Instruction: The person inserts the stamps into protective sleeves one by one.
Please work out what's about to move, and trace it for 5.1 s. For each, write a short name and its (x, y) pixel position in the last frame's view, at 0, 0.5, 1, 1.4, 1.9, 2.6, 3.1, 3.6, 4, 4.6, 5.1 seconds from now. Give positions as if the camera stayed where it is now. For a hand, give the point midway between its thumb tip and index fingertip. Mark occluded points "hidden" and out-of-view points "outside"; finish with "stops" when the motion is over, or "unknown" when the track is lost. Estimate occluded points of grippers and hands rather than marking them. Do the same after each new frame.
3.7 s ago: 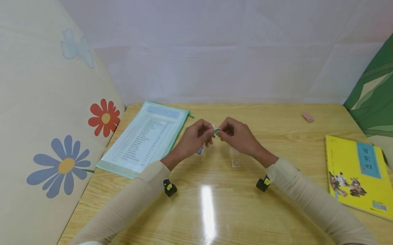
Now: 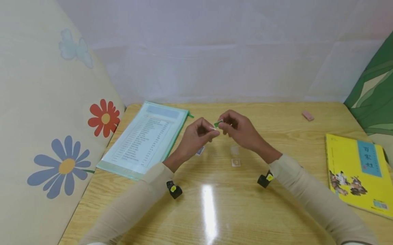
green postage stamp: (217, 125) (220, 123) (223, 118) (224, 117) (224, 118) (221, 121) stops
clear plastic stamp sleeve: (219, 123) (221, 122) (224, 117) (225, 116) (225, 117) (222, 120) stops

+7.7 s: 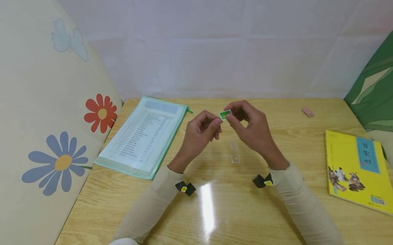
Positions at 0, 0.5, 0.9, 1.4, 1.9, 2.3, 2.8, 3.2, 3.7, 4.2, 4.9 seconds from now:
green postage stamp: (225, 114) (227, 114) (226, 114) (226, 115) (226, 117) (226, 117) (226, 120) (225, 120) (225, 122) (221, 117) (219, 118)
clear plastic stamp sleeve: (226, 114) (227, 114) (227, 114) (226, 114) (226, 116) (227, 116) (226, 120) (225, 120) (225, 122) (221, 117) (219, 118)
right hand: (214, 114) (215, 113) (215, 115) (214, 116) (214, 117) (214, 118) (215, 121) (214, 121) (214, 122) (210, 120) (209, 122)

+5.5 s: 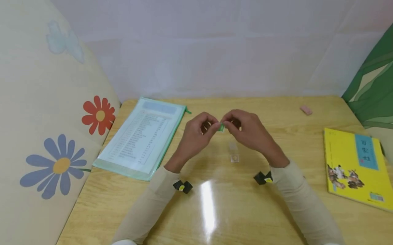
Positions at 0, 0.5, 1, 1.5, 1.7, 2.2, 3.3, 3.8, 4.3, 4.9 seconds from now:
green postage stamp: (222, 127) (217, 142) (216, 146) (216, 147) (218, 145) hidden hidden hidden hidden (218, 145)
clear plastic stamp sleeve: (222, 127) (217, 142) (216, 146) (216, 147) (218, 145) hidden hidden hidden hidden (218, 145)
clear plastic stamp sleeve: (233, 146) (233, 146) (233, 144) (233, 143) (233, 143) (233, 142) (233, 139) (231, 134) (231, 133) (229, 131)
left hand: (207, 124) (203, 138) (202, 143) (202, 143) (202, 142) (215, 149) (220, 159) stops
right hand: (210, 123) (222, 137) (217, 144) (219, 144) (219, 144) (219, 141) (220, 136) (218, 132) (219, 130) (217, 128)

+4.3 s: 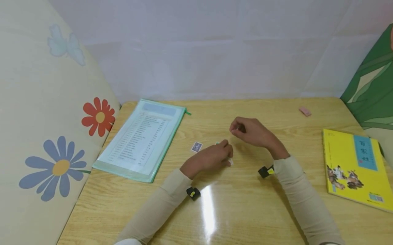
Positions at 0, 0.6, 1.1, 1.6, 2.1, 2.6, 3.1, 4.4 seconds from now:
pink postage stamp: (231, 162) (230, 161) (220, 136) (215, 123) (214, 122) (214, 120) (215, 121) (217, 124)
clear plastic stamp sleeve: (231, 134) (229, 132) (229, 133) (226, 129) (224, 126) stops
left hand: (218, 160) (220, 160) (210, 134) (204, 122) (201, 123) (201, 122) (202, 123) (205, 126)
right hand: (218, 131) (217, 129) (218, 127) (215, 127) (213, 127) (211, 124) stops

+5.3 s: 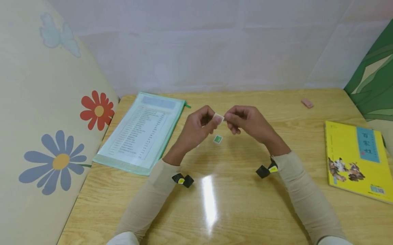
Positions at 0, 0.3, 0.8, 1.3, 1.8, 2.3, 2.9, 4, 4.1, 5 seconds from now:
right hand: (214, 118) (214, 119) (213, 120) (212, 120) (212, 118) (212, 117) (212, 116) (213, 113) (213, 112) (212, 107)

